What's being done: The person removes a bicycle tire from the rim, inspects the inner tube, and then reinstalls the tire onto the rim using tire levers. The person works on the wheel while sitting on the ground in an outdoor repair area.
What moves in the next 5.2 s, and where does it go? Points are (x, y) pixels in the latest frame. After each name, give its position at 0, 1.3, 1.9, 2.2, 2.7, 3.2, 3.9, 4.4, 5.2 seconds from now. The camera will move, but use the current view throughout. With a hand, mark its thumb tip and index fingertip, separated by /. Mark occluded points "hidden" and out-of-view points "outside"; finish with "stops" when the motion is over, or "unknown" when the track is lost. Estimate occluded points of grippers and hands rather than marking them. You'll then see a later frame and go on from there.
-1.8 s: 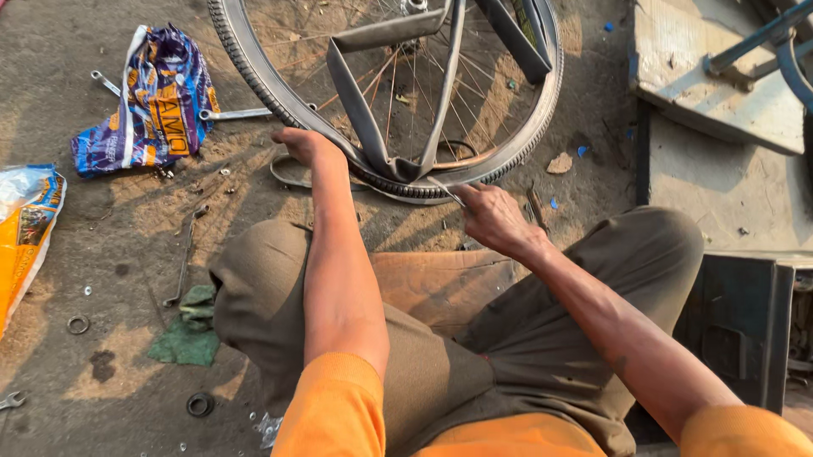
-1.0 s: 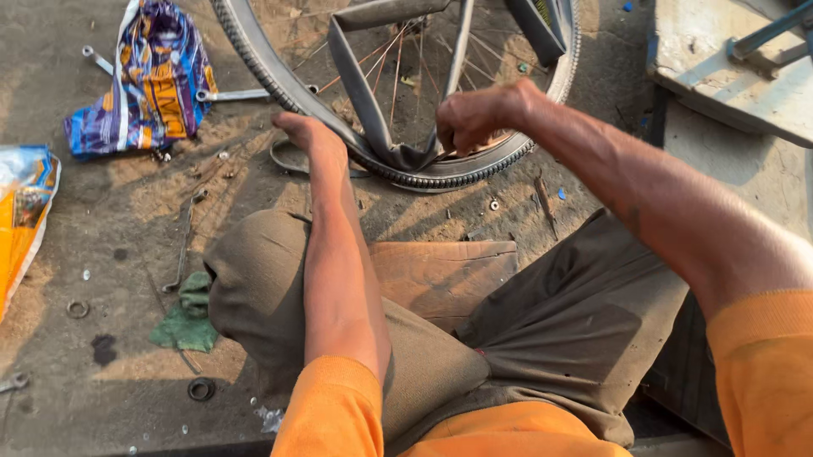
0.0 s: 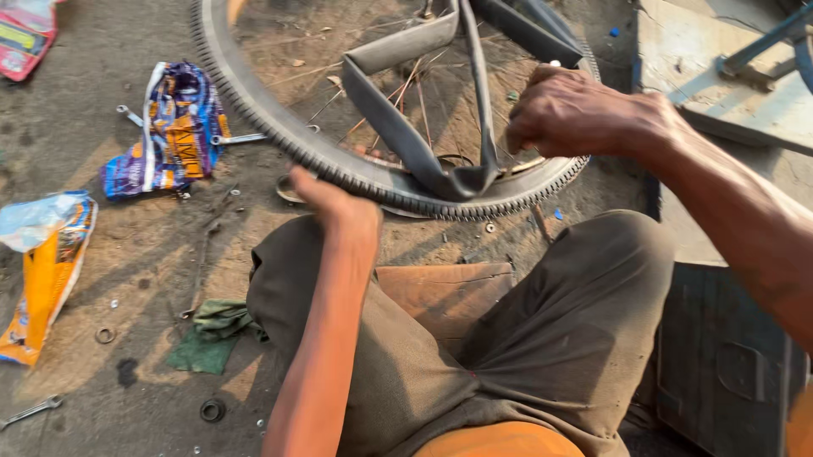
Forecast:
spoked bicycle wheel with tire: (400, 51) (423, 145) (418, 149) (414, 149) (409, 153) (419, 150) (415, 157) (411, 151) (407, 141)
gray rubber inner tube: (480, 89) (483, 136) (489, 140) (488, 137) (485, 121) (480, 115) (469, 107) (486, 138) (496, 134)
metal tire lever: (531, 127) (543, 284) (524, 271) (526, 270) (546, 252) (513, 229) (504, 208) (541, 293) (531, 301)
left hand: (285, 166)/(315, 137) (495, 262)/(489, 227) (495, 245)/(479, 227) (497, 245)/(483, 231) (496, 251)/(487, 226) (425, 321)/(410, 266) (429, 304)/(427, 254) (468, 254)/(461, 232) (494, 218)/(476, 207)
right hand: (529, 141)/(525, 149) (588, 324)/(559, 284) (570, 322)/(536, 272) (561, 309)/(531, 272) (537, 265)/(540, 226) (512, 178)/(493, 154) (497, 133)/(485, 128) (589, 318)/(586, 320) (582, 354)/(587, 352)

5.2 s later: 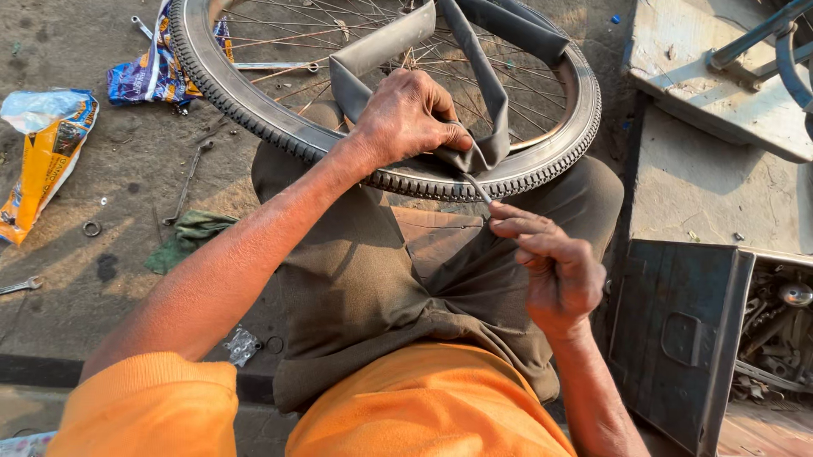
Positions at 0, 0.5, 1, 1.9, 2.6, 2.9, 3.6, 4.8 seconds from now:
spoked bicycle wheel with tire: (396, 53) (392, 44) (390, 50) (380, 62) (394, 54) stops
gray rubber inner tube: (483, 70) (482, 70) (482, 71) (408, 97) (419, 94) (482, 79) (491, 71) (482, 64)
metal tire lever: (484, 196) (486, 203) (474, 196) (456, 129) (466, 139) (505, 184) (506, 189) (483, 189)
left hand: (469, 141)/(454, 131) (474, 144)/(463, 130) (479, 149)/(464, 133) (430, 157)/(415, 144) (432, 207)/(426, 175) (463, 172)/(468, 131) (487, 149)/(475, 138) (463, 161)/(462, 116)
right hand: (523, 247)/(527, 244) (526, 252)/(525, 257) (498, 253)/(499, 255) (455, 64)/(445, 68) (472, 83)/(463, 90) (571, 198)/(560, 199) (552, 248)/(543, 237) (499, 254)/(507, 253)

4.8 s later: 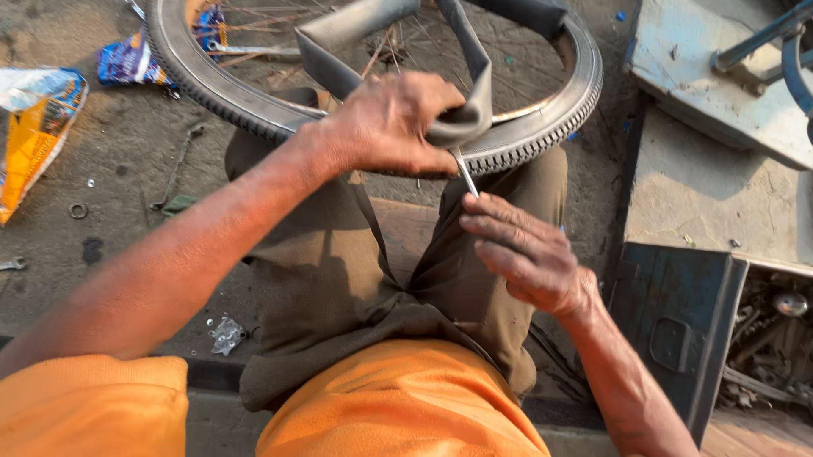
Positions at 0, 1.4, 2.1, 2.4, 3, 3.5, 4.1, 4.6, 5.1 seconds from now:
spoked bicycle wheel with tire: (379, 38) (387, 31) (379, 40) (383, 37) (380, 46) (384, 46) (390, 40) (388, 31) outside
gray rubber inner tube: (473, 53) (474, 51) (476, 60) (460, 59) (412, 114) (409, 112) outside outside (460, 33)
metal tire lever: (470, 183) (495, 173) (489, 117) (476, 81) (460, 86) (457, 94) (458, 98) (475, 77) (634, 137)
left hand: (451, 154)/(452, 107) (447, 127)/(446, 111) (444, 130)/(447, 117) (449, 115)/(442, 92) (371, 158)/(386, 138) (379, 159)/(386, 132) (394, 183)/(386, 129) (405, 184)/(382, 135) (411, 177)/(394, 133)
right hand: (484, 250)/(491, 249) (536, 223)/(526, 227) (543, 69)/(523, 59) outside/(466, 27) (441, 6)/(430, 24) (428, 41)/(421, 54) (427, 52)/(423, 66) (469, 1)/(460, 14) (670, 96)/(651, 103)

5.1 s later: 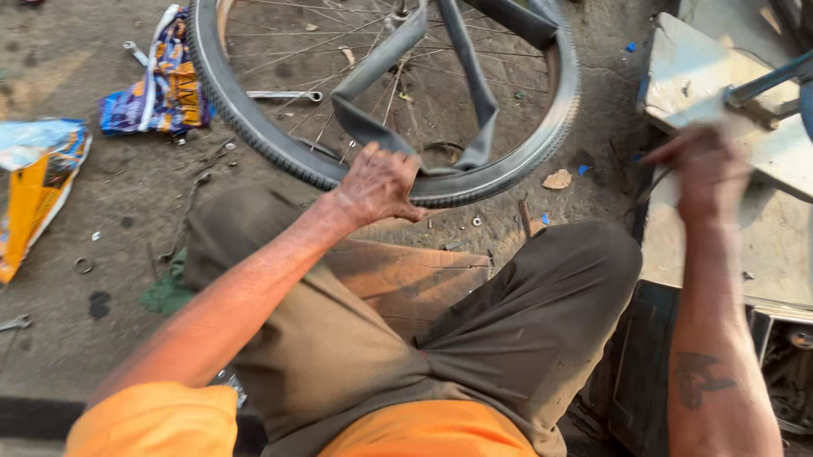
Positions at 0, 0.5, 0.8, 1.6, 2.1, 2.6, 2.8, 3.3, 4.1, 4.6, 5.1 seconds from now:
spoked bicycle wheel with tire: (396, 36) (395, 54) (396, 74) (396, 76) (392, 63) (397, 55) (400, 54) (400, 60) (402, 71) (395, 81) (397, 73)
gray rubber inner tube: (473, 76) (462, 94) (479, 132) (450, 176) (456, 153) (458, 154) (461, 155) (455, 162) (460, 174) (479, 176) (498, 179)
metal tire lever: (654, 184) (510, 220) stops
left hand: (423, 222)/(404, 176) (402, 235)/(406, 217) (392, 235)/(403, 228) (387, 243)/(397, 228) (372, 235)/(397, 199) (373, 218)/(398, 194) (375, 216)/(399, 193) (369, 224)/(388, 188) (418, 221)/(408, 194) (407, 241)/(422, 210) (383, 242)/(408, 208)
right hand: (690, 139)/(670, 146) (465, 92)/(496, 111) (515, 140)/(542, 130) (367, 178)/(368, 168) (409, 200)/(404, 189) (400, 197)/(400, 188) (391, 193)/(393, 189) (397, 206)/(385, 193) (440, 126)/(488, 112) unknown

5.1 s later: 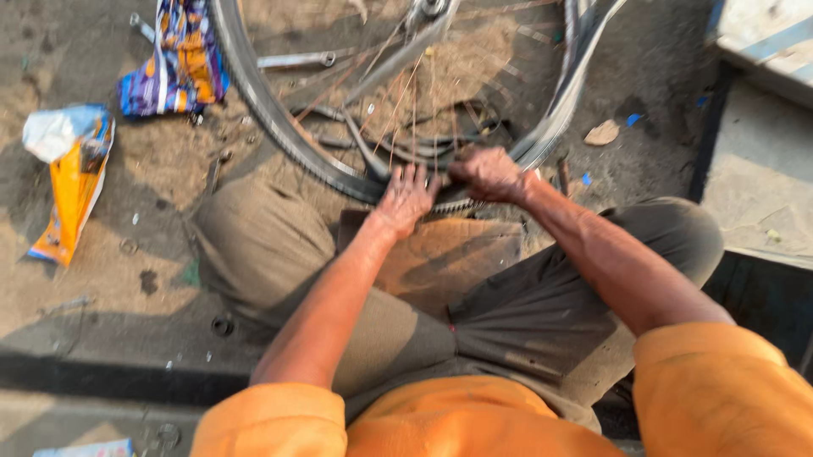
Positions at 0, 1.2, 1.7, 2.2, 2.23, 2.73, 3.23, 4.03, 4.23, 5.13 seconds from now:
spoked bicycle wheel with tire: (417, 23) (424, 31) (426, 19) (425, 21) (424, 17) (424, 24) (420, 33) (428, 17) (427, 16) (434, 16)
gray rubber inner tube: (533, 137) (563, 78) (570, 42) (577, 49) (582, 40) (595, 37) outside (422, 154) (413, 145) (337, 122)
left hand: (410, 211)/(436, 174) (436, 195)/(443, 170) (441, 164)/(442, 156) (432, 158)/(433, 149) (432, 148)/(433, 140) (408, 30)/(387, 1) (359, 66)/(344, 30) (357, 141)/(354, 108) (372, 200)/(397, 157) (391, 188)/(402, 170)
right hand: (463, 181)/(453, 175) (477, 199)/(467, 160) (454, 167)/(454, 148) (441, 173)/(440, 160) (441, 171)/(439, 157) (469, 180)/(458, 160) (494, 193)/(480, 169) (509, 172)/(496, 156) (452, 167)/(450, 155) (453, 197)/(450, 180)

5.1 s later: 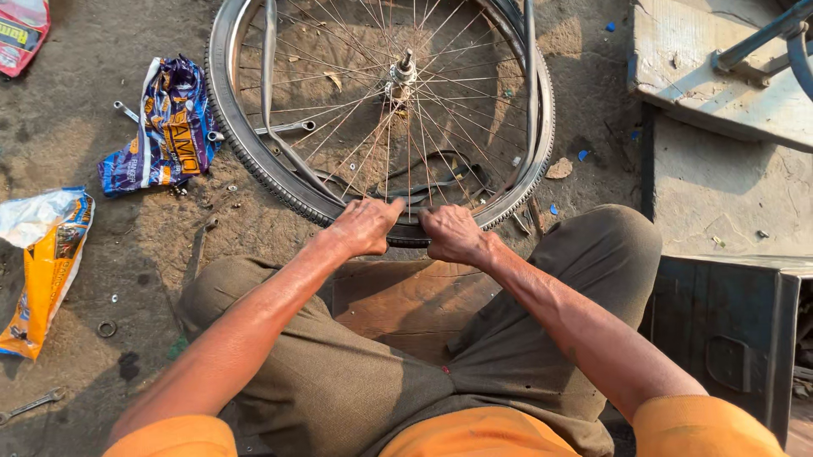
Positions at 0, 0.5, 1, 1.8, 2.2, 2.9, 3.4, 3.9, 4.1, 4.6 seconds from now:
spoked bicycle wheel with tire: (399, 84) (398, 86) (388, 70) (375, 63) (370, 75) (378, 98) (374, 68) (375, 48) stops
gray rubber inner tube: (318, 182) (298, 163) (503, 144) (487, 126) (467, 128) (471, 150) (464, 133) (484, 115) (487, 121) (489, 120)
left hand: (374, 237)/(383, 219) (365, 188)/(362, 179) (293, 143)/(265, 158) (384, 208)/(385, 189) (364, 231)/(372, 205) (429, 208)/(424, 191) (403, 217)/(401, 190) (379, 208)/(382, 174) (360, 208)/(364, 173) (378, 214)/(379, 187)
right hand: (435, 239)/(430, 224) (419, 250)/(412, 236) (332, 205)/(325, 190) (461, 166)/(430, 142) (445, 136)/(445, 141) (426, 193)/(413, 189) (404, 189)/(402, 181) (398, 174)/(381, 180) (395, 190)/(391, 186) (410, 205)/(404, 191)

